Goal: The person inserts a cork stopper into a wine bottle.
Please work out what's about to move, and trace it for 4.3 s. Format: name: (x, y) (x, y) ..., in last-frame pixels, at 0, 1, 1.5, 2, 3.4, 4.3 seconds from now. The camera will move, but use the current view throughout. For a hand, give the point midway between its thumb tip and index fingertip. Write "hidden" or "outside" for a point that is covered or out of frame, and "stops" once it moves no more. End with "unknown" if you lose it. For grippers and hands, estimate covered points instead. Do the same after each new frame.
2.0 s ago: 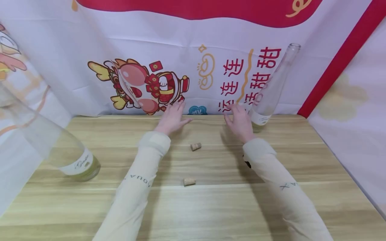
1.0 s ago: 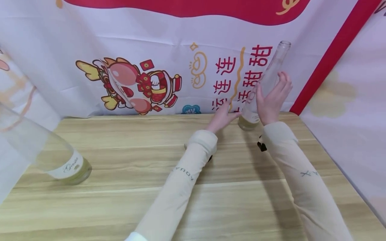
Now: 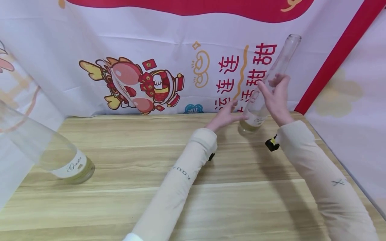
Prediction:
clear glass wine bottle: (267, 88) (256, 97) (245, 118) (235, 134) (229, 138) (230, 138)
cork stopper: (186, 182) (186, 182) (186, 182) (186, 182) (187, 180) (192, 167)
left hand: (240, 107) (247, 118) (236, 138) (227, 151) (182, 181) (192, 168)
right hand: (263, 77) (243, 86) (231, 107) (222, 124) (217, 129) (218, 129)

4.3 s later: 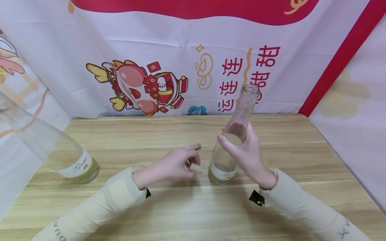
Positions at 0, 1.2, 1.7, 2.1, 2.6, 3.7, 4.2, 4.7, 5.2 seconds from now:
cork stopper: (195, 168) (212, 97) (233, 69) (252, 70) (254, 80) (254, 86) stops
left hand: (195, 169) (213, 92) (231, 67) (251, 68) (255, 80) (254, 87) (232, 100) (219, 143) (223, 159)

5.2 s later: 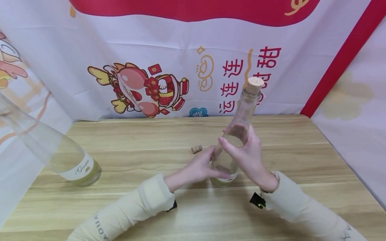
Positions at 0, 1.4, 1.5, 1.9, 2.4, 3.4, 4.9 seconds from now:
clear glass wine bottle: (235, 141) (265, 82) (264, 82) (260, 83) (255, 85) (253, 88) (252, 89)
cork stopper: (255, 86) (294, 14) (291, 16) (280, 32) (270, 40) stops
left hand: (224, 161) (250, 107) (251, 105) (246, 103) (242, 106) (215, 129) (158, 157)
right hand: (222, 132) (254, 70) (254, 70) (251, 74) (246, 77) (240, 115) (199, 157)

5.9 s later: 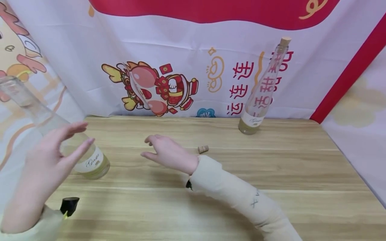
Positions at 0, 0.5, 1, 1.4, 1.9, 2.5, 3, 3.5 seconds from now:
clear glass wine bottle: (63, 133) (63, 133) (63, 133) (59, 134) (70, 139) (120, 144) (160, 141) (192, 140)
left hand: (88, 131) (33, 123) (50, 122) (55, 121) (71, 129) (123, 136) (162, 134) (195, 135)
right hand: (140, 149) (102, 141) (84, 143) (81, 145) (90, 153) (127, 159) (160, 157) (187, 156)

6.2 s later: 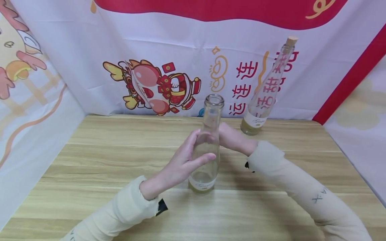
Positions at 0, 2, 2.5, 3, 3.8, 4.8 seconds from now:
cork stopper: hidden (229, 78) (216, 90) (216, 92) stops
left hand: (210, 143) (210, 143) (210, 143) (210, 143) (210, 143) (202, 168)
right hand: (200, 136) (224, 73) (211, 88) unknown

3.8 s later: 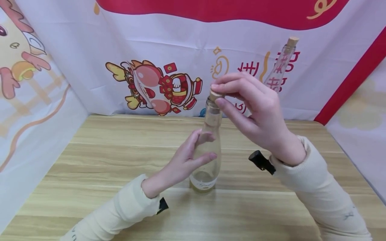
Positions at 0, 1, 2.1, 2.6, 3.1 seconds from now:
clear glass wine bottle: (207, 148) (207, 148) (159, 131) (100, 126) (48, 129)
cork stopper: (216, 96) (216, 95) (148, 69) (58, 58) outside
left hand: (211, 143) (203, 168) (162, 156) (111, 158) (78, 153)
right hand: (213, 96) (203, 145) (153, 134) (98, 125) (66, 134)

